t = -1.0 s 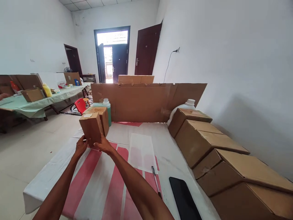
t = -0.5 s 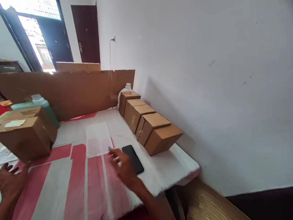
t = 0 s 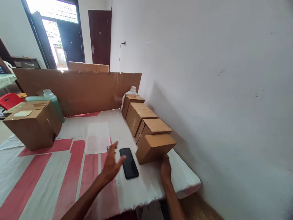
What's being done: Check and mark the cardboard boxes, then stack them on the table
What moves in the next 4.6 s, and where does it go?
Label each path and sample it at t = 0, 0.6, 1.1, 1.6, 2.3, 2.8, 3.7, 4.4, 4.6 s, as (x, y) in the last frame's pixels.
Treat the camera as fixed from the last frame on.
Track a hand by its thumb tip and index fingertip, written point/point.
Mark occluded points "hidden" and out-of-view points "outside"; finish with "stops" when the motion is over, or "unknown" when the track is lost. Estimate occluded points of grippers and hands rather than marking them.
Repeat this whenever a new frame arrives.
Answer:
flat cardboard box with dark round mark: (155, 148) (100, 153) (80, 161) (81, 159) (75, 161) (67, 144) (81, 180) (97, 198) (95, 204)
clear and black pen: (108, 149) (108, 149) (108, 149) (108, 149) (108, 149) (108, 149) (108, 149) (128, 155) (104, 173)
left hand: (124, 155)/(118, 142) (89, 165)/(83, 152) (62, 182)/(52, 178) (65, 186)/(59, 175) (63, 190)/(49, 172) (58, 159)/(45, 146) (69, 174)/(56, 162) (86, 193)/(76, 166) (88, 193)/(77, 165)
right hand: (163, 154)/(159, 152) (117, 169)/(118, 157) unknown

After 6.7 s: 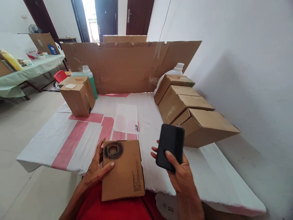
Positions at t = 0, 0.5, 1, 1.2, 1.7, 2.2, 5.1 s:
flat cardboard box with dark round mark: (123, 169) (138, 160) (135, 158) (136, 155) (119, 168) (119, 156) (71, 111)
black smartphone: (170, 147) (118, 174) (116, 171) (117, 169) (141, 156) (153, 152) (155, 154)
left hand: (114, 161)/(104, 139) (117, 166)/(108, 140) (112, 161)/(106, 140) (113, 162)/(107, 140) (111, 158)/(102, 140) (107, 144)/(103, 135) (181, 137)/(173, 126)
right hand: (166, 150)/(164, 142) (128, 158)/(105, 167) (128, 158)/(105, 169) (129, 156)/(108, 162) (152, 147)/(134, 148) (158, 148)/(158, 153) (202, 154)/(203, 145)

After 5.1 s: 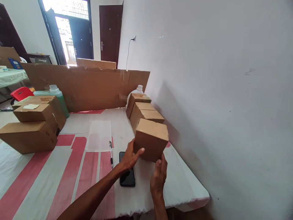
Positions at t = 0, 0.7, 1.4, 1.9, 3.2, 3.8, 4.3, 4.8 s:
cardboard box with shipping label and torn corner: (151, 139) (58, 156) (77, 149) (81, 145) (60, 178) (54, 206) (48, 200) (37, 207)
clear and black pen: (111, 155) (111, 155) (111, 155) (111, 155) (111, 155) (109, 152) (132, 148) (107, 174)
left hand: (143, 147)/(138, 137) (59, 157)/(60, 154) (78, 184)/(75, 160) (84, 163)/(79, 146) (61, 185)/(61, 177) (82, 181)/(76, 161) (89, 180)/(76, 155) (84, 180)/(77, 159)
right hand: (159, 159)/(161, 150) (70, 198)/(71, 177) (102, 148)/(99, 143) unknown

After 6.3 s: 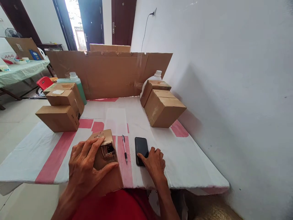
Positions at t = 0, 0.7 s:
right hand: (140, 152)/(148, 150) (140, 152)/(140, 148)

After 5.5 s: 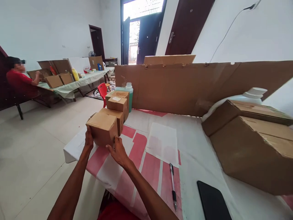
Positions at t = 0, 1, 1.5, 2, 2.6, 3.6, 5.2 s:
taped cardboard box with dark damaged corner: (259, 159) (259, 159) (180, 130) (138, 134) (150, 145) (143, 146) (148, 202)
left hand: (95, 124)/(95, 122) (241, 153)/(219, 139) (163, 125)/(171, 127) (130, 132)/(130, 129) (146, 175)/(142, 154) (130, 160)/(129, 141) (136, 164)/(138, 157)

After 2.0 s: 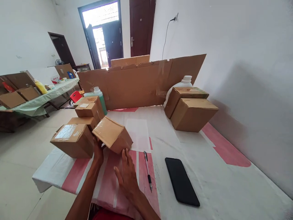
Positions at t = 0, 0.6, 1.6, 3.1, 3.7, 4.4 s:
taped cardboard box with dark damaged corner: (113, 135) (124, 142) (117, 146) (121, 197) (120, 205) (123, 207)
clear and black pen: (148, 171) (148, 171) hidden hidden (146, 157) (165, 161)
left hand: (103, 136)/(105, 133) (121, 171)/(114, 153) (100, 163)/(100, 145) (102, 165)/(106, 158) (124, 160)/(122, 159) (132, 175)/(126, 159)
right hand: (116, 167)/(124, 150) (136, 144)/(131, 142) (134, 153)/(136, 143) unknown

